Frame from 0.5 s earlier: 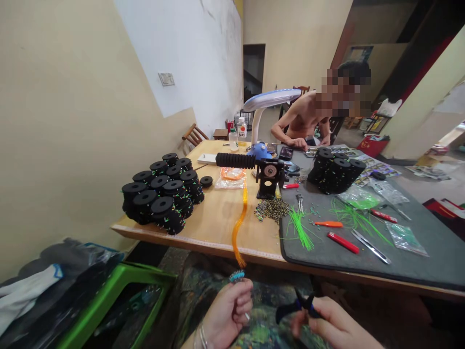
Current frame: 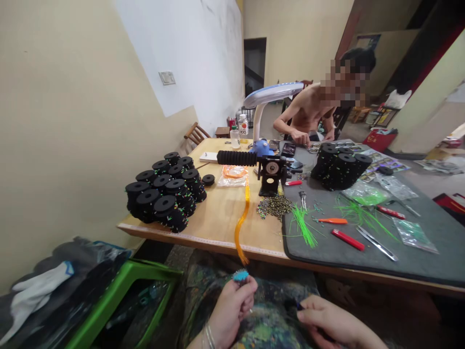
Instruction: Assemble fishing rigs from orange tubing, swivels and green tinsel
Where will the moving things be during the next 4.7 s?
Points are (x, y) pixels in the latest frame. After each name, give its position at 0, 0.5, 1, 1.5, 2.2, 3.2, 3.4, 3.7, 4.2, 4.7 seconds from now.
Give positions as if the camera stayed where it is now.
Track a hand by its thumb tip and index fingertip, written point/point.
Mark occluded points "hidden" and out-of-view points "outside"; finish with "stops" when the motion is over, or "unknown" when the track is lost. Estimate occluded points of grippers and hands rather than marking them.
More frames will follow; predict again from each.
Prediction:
bunch of turquoise beads on wires: (241, 277) (245, 277) (244, 279) (234, 284) (240, 296) (243, 296) (242, 294) (240, 288) stops
blue-handled pliers: (300, 308) (301, 292) (296, 293) (274, 299) (266, 298) (265, 293) stops
left hand: (256, 281)/(250, 287) (261, 282)/(254, 289) (260, 284)/(254, 291) (249, 277)/(248, 282) (248, 282)/(251, 283) (247, 284)/(252, 282) (248, 281)/(252, 282) (249, 280)/(250, 282) stops
right hand: (294, 314)/(320, 337) (294, 293)/(301, 309) (299, 305)/(289, 299) (275, 313)/(265, 303) (264, 312)/(254, 309) (263, 303)/(258, 309) (262, 303)/(261, 310) (265, 304)/(260, 308) (265, 304)/(259, 304) (262, 302)/(261, 309)

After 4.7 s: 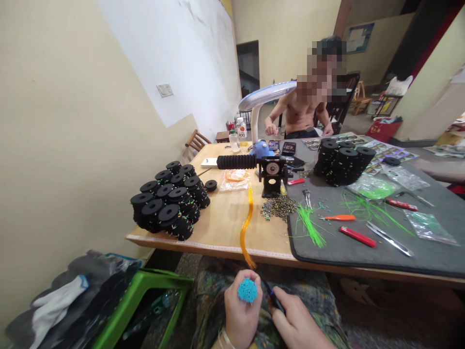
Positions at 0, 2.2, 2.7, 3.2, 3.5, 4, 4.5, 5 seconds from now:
bunch of turquoise beads on wires: (248, 291) hidden (260, 263) (259, 248) (259, 238) (234, 222) stops
blue-handled pliers: (274, 298) (339, 234) (344, 234) (354, 238) stops
red lighter: (358, 237) (358, 237) (363, 225) (357, 222) stops
right hand: (273, 307)/(272, 314) (347, 239)/(350, 238) (340, 238)/(341, 231) (318, 245)/(315, 246) (334, 232)/(330, 232) (342, 202)/(339, 203) (336, 201)/(336, 204) (301, 231)/(303, 236)

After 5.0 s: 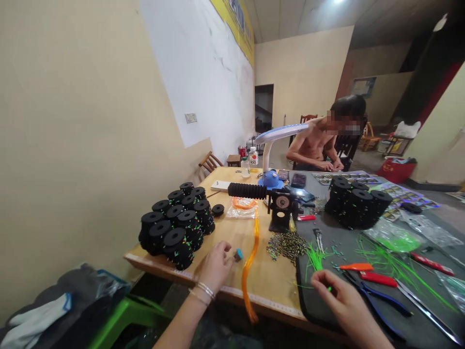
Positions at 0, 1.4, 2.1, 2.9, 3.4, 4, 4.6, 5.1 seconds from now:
bunch of turquoise beads on wires: (238, 255) (240, 264) stops
left hand: (232, 258)/(233, 254) (273, 318)/(270, 319) (269, 332)/(268, 331) (268, 335)/(267, 335) (270, 334)/(268, 337) (271, 333)/(269, 336) (272, 334)/(270, 338) (273, 337)/(271, 340)
right hand: (312, 281)/(314, 288) (298, 293)/(297, 299) (279, 342)/outside (275, 342)/outside (274, 341)/outside (275, 339)/outside (276, 340)/outside (277, 344)/outside

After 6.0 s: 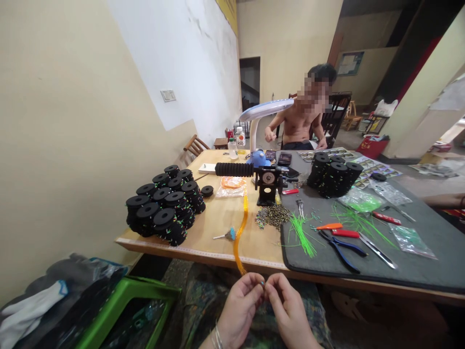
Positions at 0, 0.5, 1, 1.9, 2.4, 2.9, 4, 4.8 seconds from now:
left hand: (263, 285)/(262, 283) (265, 287)/(262, 289) (264, 289)/(261, 290) (266, 289)/(262, 291) (265, 286)/(262, 289) (265, 288)/(261, 288) (266, 290)/(262, 293) (263, 290)/(259, 296)

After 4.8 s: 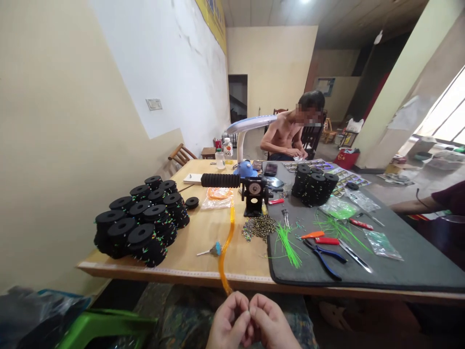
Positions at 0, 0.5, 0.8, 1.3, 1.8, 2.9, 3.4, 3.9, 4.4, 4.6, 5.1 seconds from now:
bunch of turquoise beads on wires: (215, 250) (215, 250) (215, 250) (215, 250) (216, 247) (232, 265) (238, 275) outside outside outside outside
right hand: (248, 305)/(250, 316) (255, 295)/(260, 305) (310, 260)/(310, 268) (310, 257)/(312, 266) (309, 267)/(310, 266) (241, 267)/(237, 270) (243, 270)/(240, 278) (247, 333)/(253, 340) (242, 348)/outside (243, 345)/outside (243, 344)/outside

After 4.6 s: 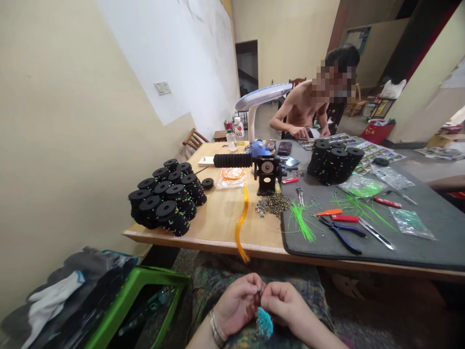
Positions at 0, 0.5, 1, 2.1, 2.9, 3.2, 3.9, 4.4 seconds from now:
bunch of turquoise beads on wires: (264, 323) (265, 321) (267, 319) (270, 318) (273, 321) (274, 321) (277, 323) (265, 325)
left hand: (258, 291)/(257, 290) (258, 292)/(258, 292) (259, 293)/(260, 291) (264, 296)/(261, 291) (265, 298)/(263, 293) (266, 297)/(264, 292) (265, 291)/(261, 288) (264, 292)/(258, 290)
right hand: (259, 300)/(267, 308) (259, 299)/(266, 308) (261, 297)/(266, 307) (263, 298)/(268, 306) (263, 299)/(270, 306) (265, 299)/(271, 306) (267, 296)/(274, 303) (269, 298)/(273, 309)

